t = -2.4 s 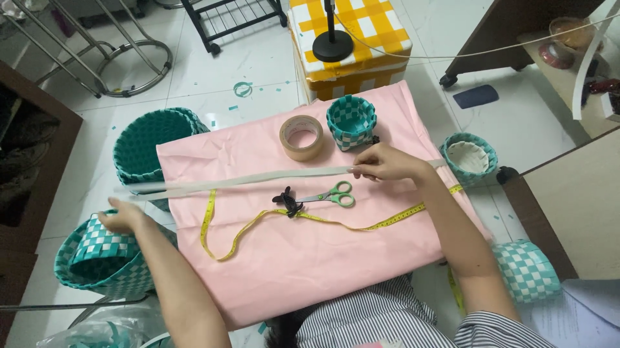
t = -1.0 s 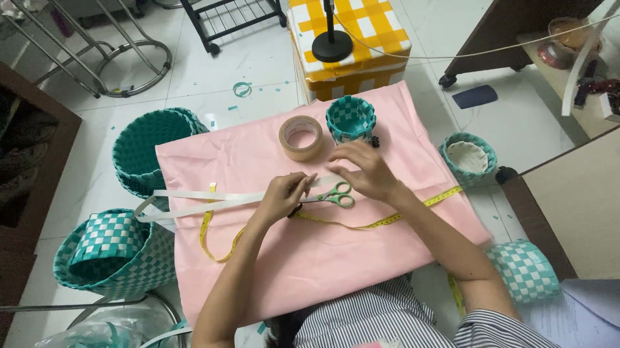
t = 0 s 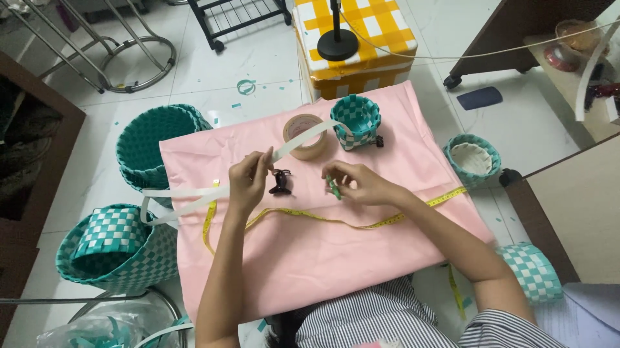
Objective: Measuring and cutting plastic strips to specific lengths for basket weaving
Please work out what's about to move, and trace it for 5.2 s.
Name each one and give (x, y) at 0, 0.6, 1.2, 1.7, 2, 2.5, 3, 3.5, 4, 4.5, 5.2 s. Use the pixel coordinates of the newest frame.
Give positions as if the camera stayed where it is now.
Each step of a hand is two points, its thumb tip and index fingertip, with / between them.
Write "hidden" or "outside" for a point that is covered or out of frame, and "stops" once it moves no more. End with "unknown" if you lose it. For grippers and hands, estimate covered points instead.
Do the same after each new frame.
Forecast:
pair of long white plastic strips: (215, 195) (232, 194) (233, 194) (233, 195) (233, 195) (233, 195) (233, 195) (217, 197) (210, 203) (218, 183) (193, 203)
short white strip offcut: hidden hidden hidden hidden hidden hidden hidden (336, 165) (323, 171) (108, 266) hidden
green-handled scissors: (333, 186) (325, 191) (325, 191) (326, 193) (325, 193) (326, 193) (327, 193) (337, 198) stops
left hand: (268, 152)/(275, 166) (301, 169)/(304, 180) (301, 170)/(302, 180) (299, 168)/(302, 180) (300, 171)/(303, 182) (303, 171)/(304, 185) (305, 172)/(307, 184) (285, 157)/(285, 170) (300, 170)/(295, 177) (252, 191)/(259, 181) (275, 185)/(275, 178)
right hand: (335, 191)/(322, 176) (320, 209)/(317, 190) (319, 209)/(319, 194) (314, 212)/(320, 203) (313, 212)/(321, 201) (312, 208)/(322, 202) (314, 207)/(325, 203) (348, 223)/(329, 181) (343, 177)/(341, 172) (146, 262)/(155, 250) outside

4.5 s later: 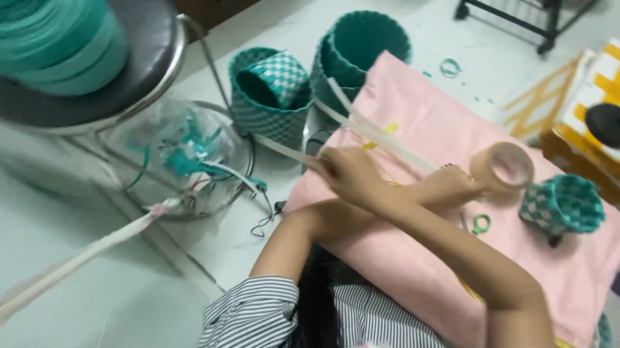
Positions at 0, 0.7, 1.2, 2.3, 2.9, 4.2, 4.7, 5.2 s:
pair of long white plastic strips: (387, 141) (320, 143) (295, 150) (368, 172) (356, 171) (379, 158) (465, 159) (413, 158)
short white strip offcut: (286, 151) hidden hidden (197, 191) hidden hidden hidden hidden
left hand: (414, 167)/(424, 162) (418, 173)/(420, 167) (400, 144)/(392, 117) (225, 214)/(213, 204) (172, 191)/(137, 209) (203, 194)/(171, 192) unknown
right hand: (314, 167)/(323, 162) (284, 342)/(249, 336) (408, 155)/(405, 136) (475, 197)/(474, 202) (461, 199)/(462, 201) (500, 184)/(501, 184) (619, 202)/(613, 200) (540, 175)/(535, 173)

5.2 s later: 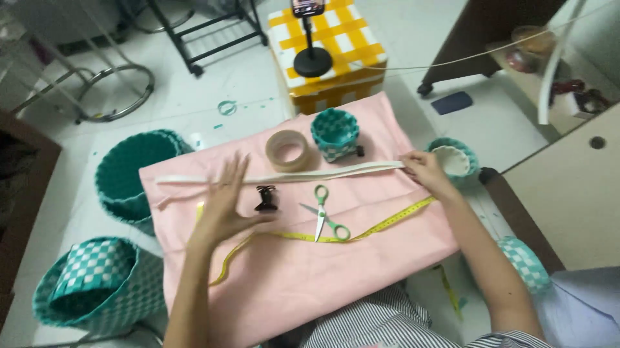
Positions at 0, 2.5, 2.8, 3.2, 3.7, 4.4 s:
pair of long white plastic strips: (286, 178) (395, 165) stops
small teal and white woven basket: (335, 133) (297, 74) (280, 113) (306, 116) stops
coil of white plastic strapping: hidden hidden (533, 26) (387, 134) (386, 152) (380, 154)
left hand: (273, 224)/(248, 156) (292, 105)/(298, 87) (281, 130)/(276, 105) (343, 157)/(347, 141) (344, 183)/(342, 174) (335, 176)/(343, 159)

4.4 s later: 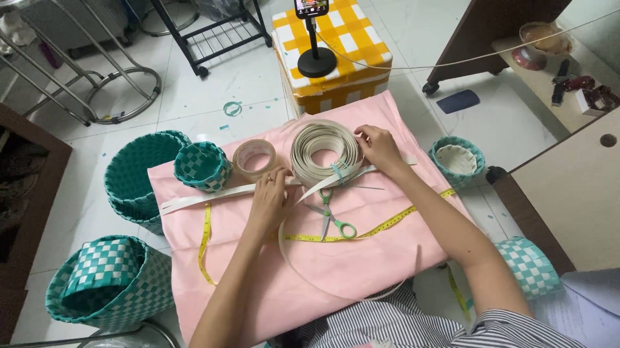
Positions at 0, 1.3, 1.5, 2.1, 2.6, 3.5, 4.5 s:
coil of white plastic strapping: (325, 154) (321, 154) (325, 150) (330, 153) (326, 150) (313, 167) (302, 164)
left hand: (292, 192)/(291, 174) (276, 177)/(269, 163) (260, 179)/(249, 181) (273, 187)/(259, 185) (285, 167)/(235, 114) (182, 146)/(163, 141) (151, 172)/(151, 168)
right hand: (358, 140)/(355, 134) (343, 183)/(330, 164) (338, 181)/(334, 162) (333, 187)/(316, 139) (271, 158)/(264, 137) (431, 167)/(405, 159) (341, 179)/(342, 167)

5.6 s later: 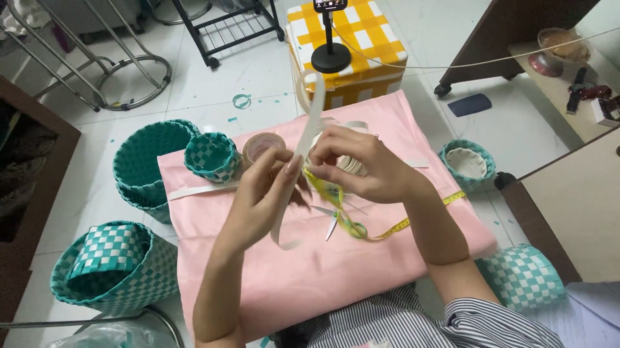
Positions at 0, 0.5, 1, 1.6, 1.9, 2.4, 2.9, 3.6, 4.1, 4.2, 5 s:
coil of white plastic strapping: (334, 158) (319, 165) (312, 161) (320, 160) (322, 159) (318, 160) (316, 160) (316, 160) (319, 160) stops
yellow measuring tape: (334, 198) (333, 183) (327, 165) (324, 173) (321, 170) (310, 150) (327, 144) (314, 171) (316, 165) (315, 173) (304, 181)
left hand: (295, 163)/(303, 166) (285, 159)/(295, 161) (285, 180)/(296, 185) (300, 202)/(285, 193) (296, 210)/(279, 200) (238, 193)/(232, 188) (234, 196)/(217, 163) (276, 187)/(288, 188) (250, 191)/(257, 190) (256, 190)/(264, 187) (271, 182)/(281, 176)
right hand: (314, 173)/(313, 172) (319, 160)/(317, 164) (336, 142)/(344, 137) (338, 151)/(333, 147) (341, 144)/(337, 143) (346, 119)/(344, 122) (341, 125)/(343, 124) (327, 161)/(343, 155) (345, 156)/(364, 143) (346, 170)/(343, 137) (326, 173)/(322, 171)

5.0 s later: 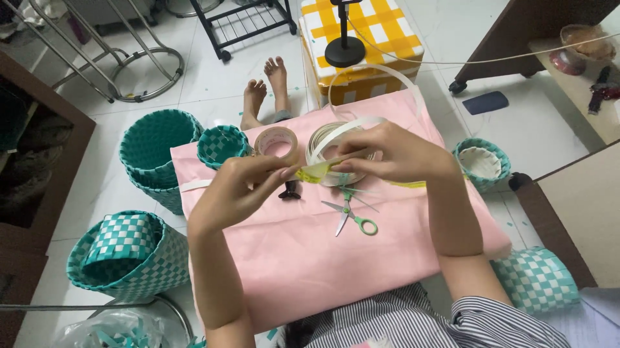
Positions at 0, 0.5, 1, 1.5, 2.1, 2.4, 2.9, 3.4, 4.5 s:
yellow measuring tape: (318, 174) (315, 181) (319, 180) (327, 172) (336, 162) (329, 149) (334, 131) (327, 138) (287, 134)
left hand: (286, 173)/(296, 167) (313, 171)/(313, 152) (301, 186)/(269, 134) (343, 220)/(321, 145) (313, 160)/(321, 153) (303, 143)/(311, 132) (309, 133)/(301, 125) (299, 129)/(296, 120) (166, 107)/(156, 105)
right hand: (342, 165)/(338, 164) (324, 168)/(323, 177) (332, 160)/(335, 170) (343, 157)/(333, 164) (356, 159)/(354, 166) (355, 156)/(346, 153) (335, 145)/(325, 135) (324, 149)/(320, 147) (342, 155)/(327, 142)

